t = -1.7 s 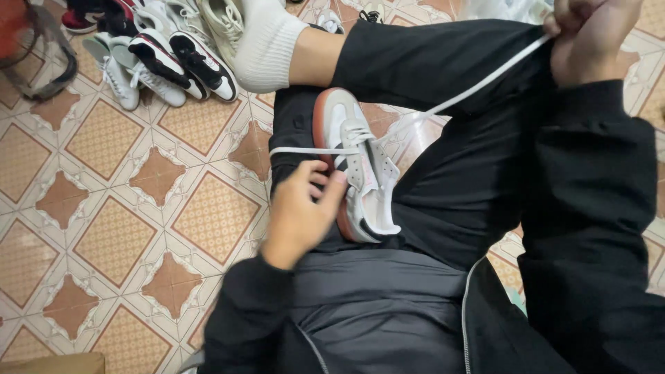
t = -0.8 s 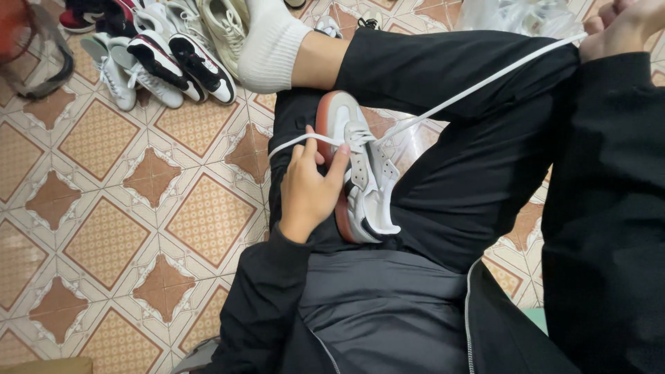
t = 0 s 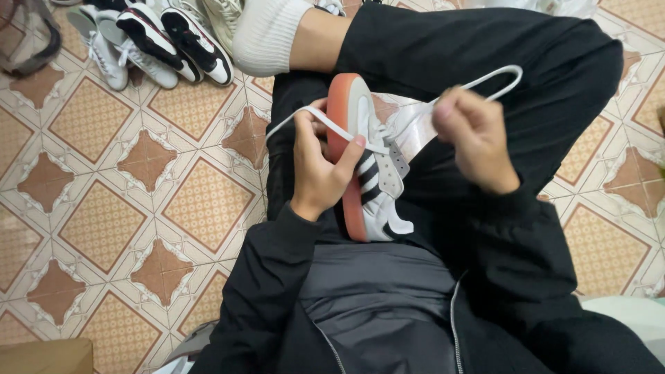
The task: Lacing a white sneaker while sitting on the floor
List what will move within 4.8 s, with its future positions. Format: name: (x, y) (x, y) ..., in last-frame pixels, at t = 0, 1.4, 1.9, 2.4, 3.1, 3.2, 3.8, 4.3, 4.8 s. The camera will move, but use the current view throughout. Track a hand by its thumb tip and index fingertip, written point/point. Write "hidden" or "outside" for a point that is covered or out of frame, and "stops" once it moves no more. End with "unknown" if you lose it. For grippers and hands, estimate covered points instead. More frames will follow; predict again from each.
white sneaker with black stripes and orange sole: (365, 159) (356, 164) (351, 166) stops
white shoelace: (384, 143) (374, 171) (366, 175) stops
left hand: (363, 139)/(330, 107) (350, 175)/(323, 102) (355, 179)/(318, 113) (352, 180)/(315, 112) (359, 181)/(317, 109) (359, 180)/(317, 108) (358, 179)/(316, 107) (352, 182)/(317, 111) (351, 179)/(315, 110)
right hand: (442, 108)/(438, 128) (389, 179)/(399, 187) (375, 193)/(382, 194) (383, 178)/(380, 193) (377, 175)/(387, 197) (376, 178)/(385, 198) (372, 180)/(382, 199) (370, 180)/(384, 196) (367, 184)/(378, 178)

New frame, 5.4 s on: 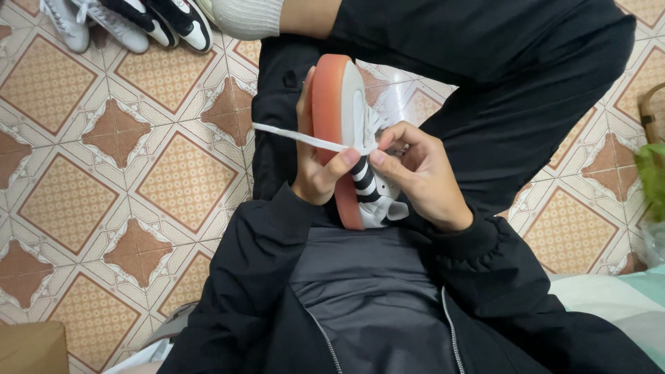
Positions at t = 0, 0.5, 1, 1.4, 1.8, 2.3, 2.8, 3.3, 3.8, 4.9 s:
white sneaker with black stripes and orange sole: (351, 143) (353, 143) (350, 143) (354, 142) (356, 141) (355, 137) (356, 139) (351, 144) (331, 154) (329, 148)
white shoelace: (367, 149) (369, 146) (364, 144) (368, 141) (372, 136) (374, 132) (373, 135) (378, 144) (364, 156) (355, 145)
left hand: (353, 155)/(313, 77) (349, 151)/(312, 75) (348, 151)/(311, 75) (350, 147)/(316, 72) (356, 144)/(320, 70) (374, 144)/(328, 69) (371, 149)/(324, 68) (365, 154)/(311, 76) (340, 168)/(278, 99) (326, 166)/(322, 121)
right hand: (374, 160)/(378, 152) (385, 157)/(385, 146) (376, 154)/(387, 144) (396, 162)/(403, 163) (392, 180)/(380, 156) (372, 158)/(374, 150) (372, 159)/(381, 159) (410, 171)/(414, 168) (519, 160)/(523, 160) (376, 166)/(362, 142)

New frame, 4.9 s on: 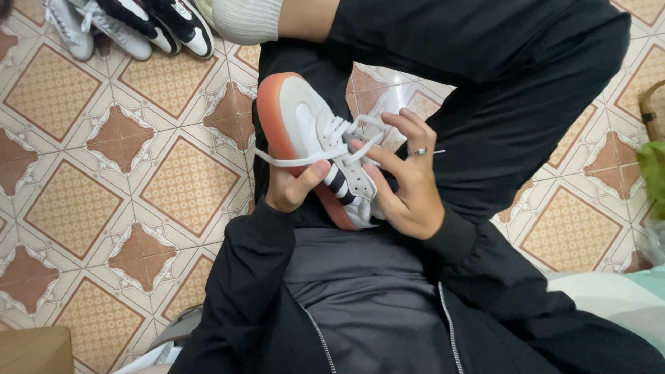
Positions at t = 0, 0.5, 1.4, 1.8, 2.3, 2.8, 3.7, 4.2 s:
white sneaker with black stripes and orange sole: (322, 152) (325, 157) (325, 150) (315, 155) (306, 158) (312, 161) (302, 154) (300, 157)
white shoelace: (347, 149) (352, 155) (337, 147) (311, 148) (285, 139) (293, 143) (284, 146) (281, 147)
left hand: (320, 170)/(315, 126) (337, 174)/(309, 117) (304, 156)/(291, 115) (234, 146)/(259, 153) (209, 87)/(252, 127) (217, 77)/(248, 126) (249, 117)/(262, 144) (263, 144)/(260, 145)
right hand: (369, 170)/(355, 145) (403, 140)/(418, 149) (412, 160)/(406, 142) (347, 152)/(331, 148) (312, 163)/(320, 169) (323, 171)/(329, 168) (299, 209)/(292, 164) (305, 199)/(298, 168)

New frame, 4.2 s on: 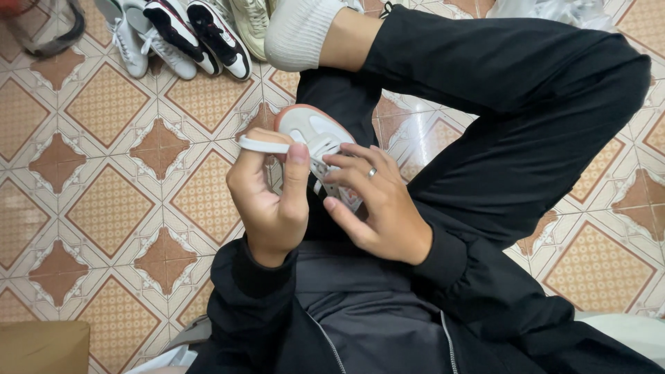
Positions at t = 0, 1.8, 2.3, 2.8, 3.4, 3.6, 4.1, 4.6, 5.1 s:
white sneaker with black stripes and orange sole: (328, 166) (339, 176) (342, 176) (337, 175) (336, 175) (335, 175) (335, 176) stops
white shoelace: (315, 154) (349, 177) (353, 164) (356, 169) (357, 170) (356, 170) (329, 178) (317, 168) (311, 158)
left hand: (299, 149)/(297, 150) (349, 180)/(331, 183) (350, 171)/(341, 172) (363, 179)/(355, 179) (365, 215)/(361, 201) (367, 227)/(365, 208) (301, 228)/(297, 229) (217, 226)/(220, 239) (206, 191)/(207, 212)
right hand: (330, 204)/(326, 176) (646, 217)/(634, 200) (426, 177)/(436, 156) (375, 170)/(375, 157) (366, 171)/(364, 156) (365, 173)/(361, 157) (361, 170)/(359, 158) (392, 123)/(387, 120) (383, 114)/(380, 111)

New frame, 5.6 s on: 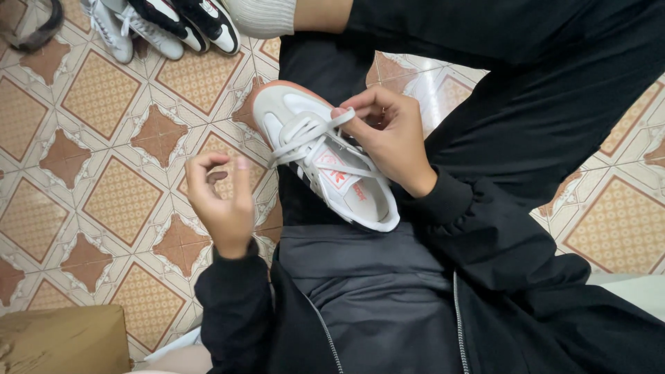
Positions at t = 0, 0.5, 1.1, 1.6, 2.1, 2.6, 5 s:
white shoelace: (311, 136) (313, 131) (320, 126) (326, 128) (327, 134) (327, 135) (314, 160)
left hand: (246, 155)/(235, 160) (332, 152)/(321, 145) (336, 148)/(325, 138) (332, 152)/(324, 140) (329, 152)/(323, 141) (329, 150)/(324, 151) outside
right hand: (334, 112)/(341, 105) (329, 119)/(341, 111) (329, 123)/(338, 114) (332, 149)/(338, 116) (333, 144)/(331, 130) (340, 143)/(333, 132) (337, 156)/(325, 133)

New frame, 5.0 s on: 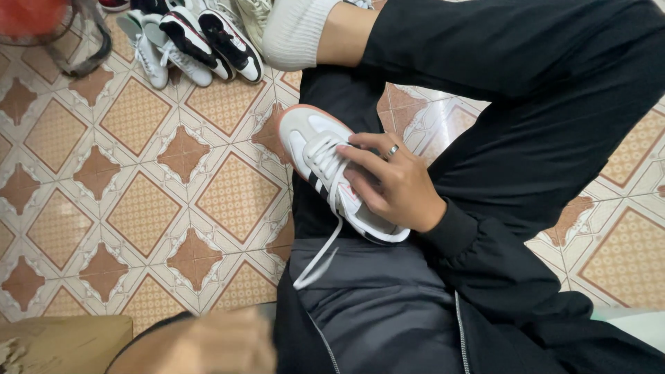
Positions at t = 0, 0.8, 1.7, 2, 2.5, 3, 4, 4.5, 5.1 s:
white shoelace: (331, 171) (329, 161) (336, 169) (336, 168) (334, 170) (335, 165) (358, 164) (347, 161) (337, 158)
left hand: (262, 364)/outside (344, 186)/(325, 180) (332, 209)/(330, 200) (317, 198)/(322, 218) (310, 212)/(309, 234) (312, 210)/(313, 228) (369, 207)/(370, 196) (366, 196)/(363, 184) (150, 152)/(172, 162)
right hand: (352, 171)/(342, 149) (357, 160)/(356, 147) (362, 157)/(362, 149) (363, 158)/(360, 148) (362, 162)/(355, 153) (364, 156)/(359, 148) (433, 173)/(421, 150) unknown

